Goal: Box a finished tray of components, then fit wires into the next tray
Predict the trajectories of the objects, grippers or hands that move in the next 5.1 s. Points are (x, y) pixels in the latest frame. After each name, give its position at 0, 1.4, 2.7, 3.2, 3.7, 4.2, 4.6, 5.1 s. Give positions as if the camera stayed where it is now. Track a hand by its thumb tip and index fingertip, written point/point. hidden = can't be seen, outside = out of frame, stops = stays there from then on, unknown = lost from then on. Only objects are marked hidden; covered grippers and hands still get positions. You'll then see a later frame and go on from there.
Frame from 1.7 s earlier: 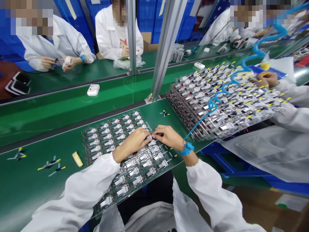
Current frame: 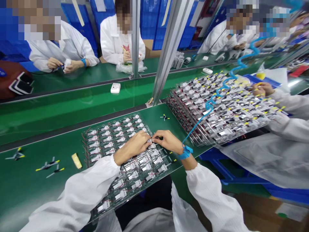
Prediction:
yellow-tipped wire connector: (154, 138) (159, 144) stops
yellow-tipped wire connector: (56, 171) (55, 178) (164, 133) (166, 133) (167, 134) (167, 134) (152, 131) (150, 133)
left hand: (152, 143)/(150, 143) (77, 175)/(79, 168) (143, 134)/(150, 134) (140, 136)/(149, 138) (142, 138)/(150, 139) (146, 136)/(149, 131) (146, 139)/(148, 132) (147, 139)/(148, 133)
right hand: (153, 140)/(152, 142) (169, 141)/(167, 140) (164, 134)/(162, 133) (168, 133)/(165, 132) (169, 134)/(166, 133) (167, 134)/(167, 134) (150, 133)/(149, 133) (149, 134)/(148, 134)

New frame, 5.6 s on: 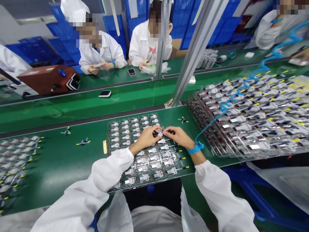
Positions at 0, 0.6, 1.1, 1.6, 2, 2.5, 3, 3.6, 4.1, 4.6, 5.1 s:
yellow-tipped wire connector: (81, 143) (81, 143) (81, 143) (81, 143) (81, 151) (79, 155) (134, 148) (162, 145) (164, 155) (175, 131) (167, 125)
left hand: (161, 137)/(163, 131) (162, 137)/(162, 132) (161, 137)/(162, 134) (118, 133)/(122, 128) (83, 153)/(85, 148) (84, 157)/(84, 155) (138, 144)/(135, 140) (162, 158)/(159, 146) (163, 156)/(165, 143) (154, 133)/(165, 128) (158, 133)/(163, 129)
right hand: (163, 133)/(163, 134) (163, 134)/(164, 134) (162, 134)/(163, 136) (181, 132)/(178, 130) (181, 131)/(180, 129) (182, 132)/(181, 129) (167, 150)/(166, 147) (162, 147)/(164, 148) (167, 157)/(161, 153) (175, 132)/(174, 132) (167, 126)/(166, 127)

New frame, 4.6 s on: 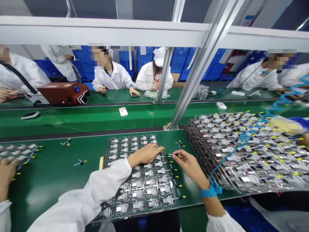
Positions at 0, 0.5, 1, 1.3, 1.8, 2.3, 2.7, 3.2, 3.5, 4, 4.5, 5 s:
yellow-tipped wire connector: (174, 155) (166, 148) (165, 150) (163, 149) (162, 149) (161, 148) (161, 149) (162, 149) (162, 149) (164, 151) stops
yellow-tipped wire connector: (81, 162) (81, 162) (81, 162) (81, 162) (81, 162) (81, 162) (81, 162) (81, 162) (81, 162) (81, 162) (81, 167) (109, 167)
right hand: (174, 156)/(173, 156) (166, 149)/(165, 149) (165, 150)/(166, 152) (163, 150)/(162, 151) (161, 150)/(160, 151) (160, 150)/(161, 152) (160, 150)/(160, 153) (160, 151)/(161, 153) (160, 151)/(160, 153) (176, 158)/(176, 152) (180, 167)/(180, 165) (180, 169)/(178, 162)

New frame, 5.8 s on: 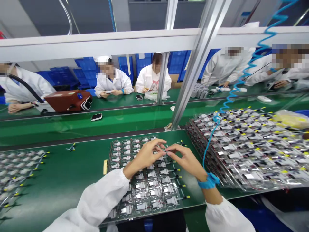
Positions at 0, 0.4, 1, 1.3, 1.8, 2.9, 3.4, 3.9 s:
yellow-tipped wire connector: (165, 150) (176, 147) (176, 148) (172, 145) (160, 145) (160, 145) (163, 149) (163, 149)
left hand: (165, 151)/(165, 144) (153, 146)/(159, 148) (155, 147)/(159, 147) (158, 148)/(159, 145) (159, 149)/(159, 146) (159, 148)/(161, 143) (161, 153)/(161, 147) (104, 145)/(107, 141)
right hand: (168, 151)/(166, 149) (176, 147)/(176, 146) (175, 149)/(175, 148) (169, 146)/(170, 145) (160, 146)/(160, 146) (160, 147)/(159, 148) (166, 150)/(165, 146) unknown

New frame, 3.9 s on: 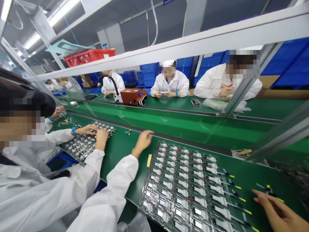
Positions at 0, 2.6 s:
yellow-tipped wire connector: (128, 131) (132, 151)
left hand: (152, 137)/(155, 134) (130, 151)/(131, 150)

